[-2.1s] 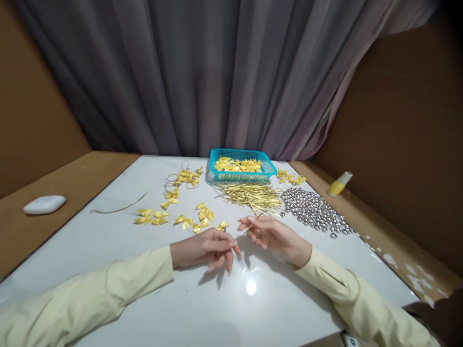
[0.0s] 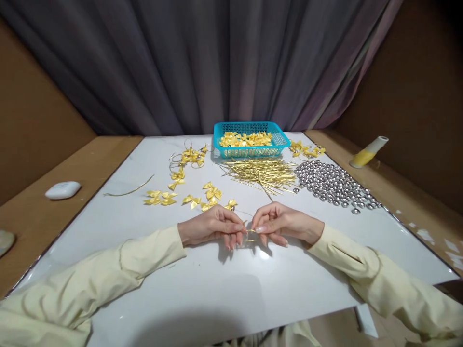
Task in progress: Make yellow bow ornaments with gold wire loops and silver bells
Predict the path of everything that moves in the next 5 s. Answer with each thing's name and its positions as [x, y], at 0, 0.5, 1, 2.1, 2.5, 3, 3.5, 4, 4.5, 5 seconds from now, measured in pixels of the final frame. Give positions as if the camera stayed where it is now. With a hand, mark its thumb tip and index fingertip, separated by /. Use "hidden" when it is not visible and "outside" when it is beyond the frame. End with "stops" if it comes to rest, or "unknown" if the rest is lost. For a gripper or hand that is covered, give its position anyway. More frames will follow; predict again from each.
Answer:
gold wire cord: [249, 235] [250, 237] [250, 238] [250, 240] [249, 240] [247, 235] [245, 221] stops
left hand: [243, 229]/[245, 236] [246, 236]/[250, 235] [245, 240]/[248, 246] [247, 239]/[252, 251] [247, 243]/[247, 252] [245, 231]/[247, 236] [244, 220]/[247, 225] [245, 220]/[246, 226] [244, 221]/[247, 225] [242, 220]/[245, 222]
right hand: [259, 231]/[254, 231] [258, 231]/[257, 218] [257, 231]/[258, 220] [253, 239]/[252, 228] [255, 235]/[250, 228] [254, 226]/[250, 220] [255, 223]/[246, 219] [258, 225]/[248, 219] [258, 226]/[250, 220] [259, 223]/[249, 216]

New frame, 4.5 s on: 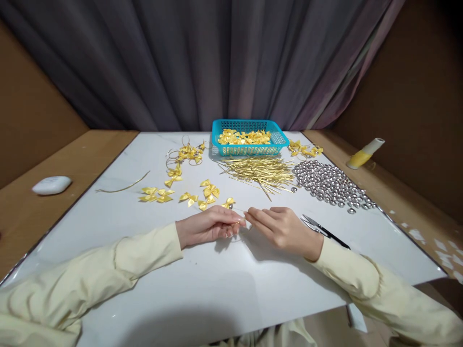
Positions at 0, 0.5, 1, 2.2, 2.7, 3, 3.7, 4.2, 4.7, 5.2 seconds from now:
gold wire cord: [242, 220] [244, 218] [243, 219] [243, 220] [243, 220] [243, 220] [246, 213] [251, 204] [252, 206] [253, 209]
yellow bow with silver bell: [229, 202] [229, 202] [229, 202] [229, 202] [229, 202] [229, 202] [229, 202] [226, 207] [233, 195] [251, 197]
left hand: [242, 220]/[245, 224] [239, 219]/[243, 221] [240, 219]/[243, 220] [244, 220]/[244, 227] [243, 220]/[244, 226] [243, 221]/[243, 226] [240, 210]/[245, 220] [230, 202]/[221, 201] [238, 198]/[233, 199] [247, 202]/[248, 210]
right hand: [256, 225]/[248, 219] [258, 222]/[247, 215] [257, 224]/[247, 218] [252, 223]/[244, 217] [254, 223]/[246, 219] [256, 222]/[246, 218] [257, 223]/[249, 220] [265, 204]/[253, 203] [260, 201]/[254, 209] [265, 200]/[262, 211]

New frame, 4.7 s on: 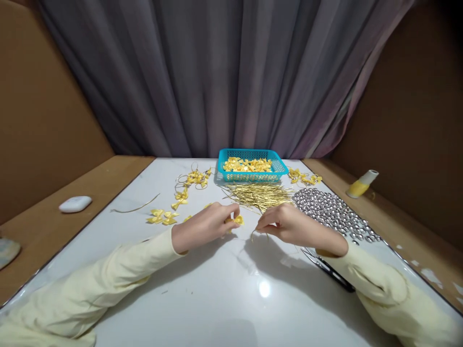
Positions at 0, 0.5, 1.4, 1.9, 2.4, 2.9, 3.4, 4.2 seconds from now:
gold wire cord: [254, 232] [255, 235] [256, 237] [255, 239] [255, 240] [253, 244] [253, 245] [260, 243]
yellow bow with silver bell: [236, 221] [251, 224] [255, 225] [253, 228] [253, 230] [253, 232] [256, 234] [256, 235]
left hand: [241, 224]/[236, 224] [249, 228]/[249, 236] [253, 228]/[255, 232] [247, 230]/[252, 234] [248, 238]/[253, 234] [258, 223]/[249, 244] [257, 234]/[245, 249] [263, 234]/[250, 251]
right hand: [261, 228]/[255, 235] [266, 227]/[263, 238] [269, 225]/[270, 235] [262, 224]/[257, 230] [263, 229]/[256, 234] [266, 231]/[260, 239] [264, 235]/[271, 242] [269, 229]/[264, 237]

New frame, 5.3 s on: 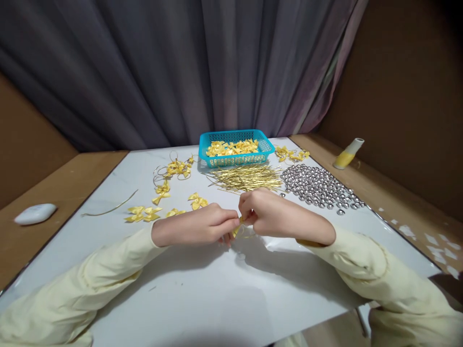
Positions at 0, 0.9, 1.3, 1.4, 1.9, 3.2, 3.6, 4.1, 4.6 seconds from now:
gold wire cord: [242, 230] [244, 229] [245, 234] [245, 234] [241, 238] [240, 257] stops
yellow bow with silver bell: [238, 227] [238, 222] [240, 220] [241, 219] [241, 217] [238, 238] [237, 242] stops
left hand: [240, 224]/[232, 241] [241, 223]/[234, 241] [240, 224]/[235, 238] [241, 226]/[234, 239] [239, 228]/[230, 239] [239, 242]/[226, 261] [236, 246]/[220, 263] [236, 249]/[219, 267] [233, 249]/[218, 265]
right hand: [250, 223]/[249, 229] [251, 216]/[249, 222] [251, 225]/[251, 233] [251, 226]/[254, 235] [246, 227]/[248, 235] [250, 247]/[254, 242] [251, 245]/[246, 245] [252, 246]/[246, 253] [256, 244]/[251, 253]

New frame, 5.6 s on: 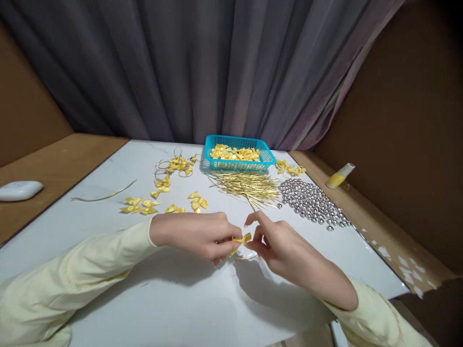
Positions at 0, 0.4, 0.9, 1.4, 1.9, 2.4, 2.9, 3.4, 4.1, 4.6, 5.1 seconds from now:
gold wire cord: [245, 257] [244, 255] [249, 257] [259, 256] [264, 251] [260, 243] [263, 238] [264, 231] stops
yellow bow with silver bell: [242, 241] [242, 241] [244, 241] [250, 238] [255, 236] [255, 228] [254, 225] [255, 214] [259, 221] [255, 223] [257, 219]
left hand: [234, 249]/[224, 261] [233, 248]/[226, 260] [240, 249]/[231, 261] [253, 242]/[238, 256] [259, 244]/[245, 249] [261, 236]/[247, 240] [257, 233]/[244, 237] [256, 225]/[247, 230] [264, 229]/[248, 236] [263, 231]/[246, 239] [263, 226]/[247, 235]
right hand: [254, 243]/[245, 231] [253, 244]/[250, 246] [255, 243]/[253, 250] [260, 238]/[259, 244] [265, 238]/[265, 243] [268, 233]/[266, 232] [268, 233]/[267, 247] [269, 229]/[266, 235] [276, 214]/[273, 226] [267, 216]/[261, 228] [264, 214]/[260, 229]

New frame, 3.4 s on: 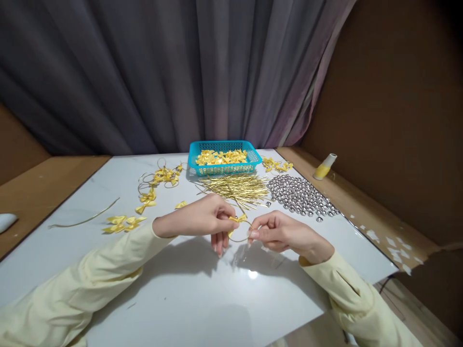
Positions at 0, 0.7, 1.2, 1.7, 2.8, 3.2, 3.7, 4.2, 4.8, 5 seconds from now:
gold wire cord: [247, 237] [248, 236] [248, 240] [248, 238] [251, 232] [251, 236] [252, 237] [253, 238] [251, 228] [250, 229]
left hand: [239, 233]/[229, 239] [245, 236]/[229, 246] [244, 238]/[228, 248] [245, 233]/[229, 245] [251, 223]/[237, 236] [251, 229]/[234, 241] [250, 233]/[233, 243] [253, 228]/[237, 244] [253, 230]/[241, 241] [254, 231]/[239, 240]
right hand: [251, 235]/[250, 241] [257, 218]/[256, 231] [248, 222]/[246, 234] [246, 220]/[245, 235] [249, 230]/[253, 244] [256, 221]/[256, 231] [256, 223]/[258, 236] [258, 227]/[257, 237] [258, 228]/[256, 237] [257, 230]/[259, 241]

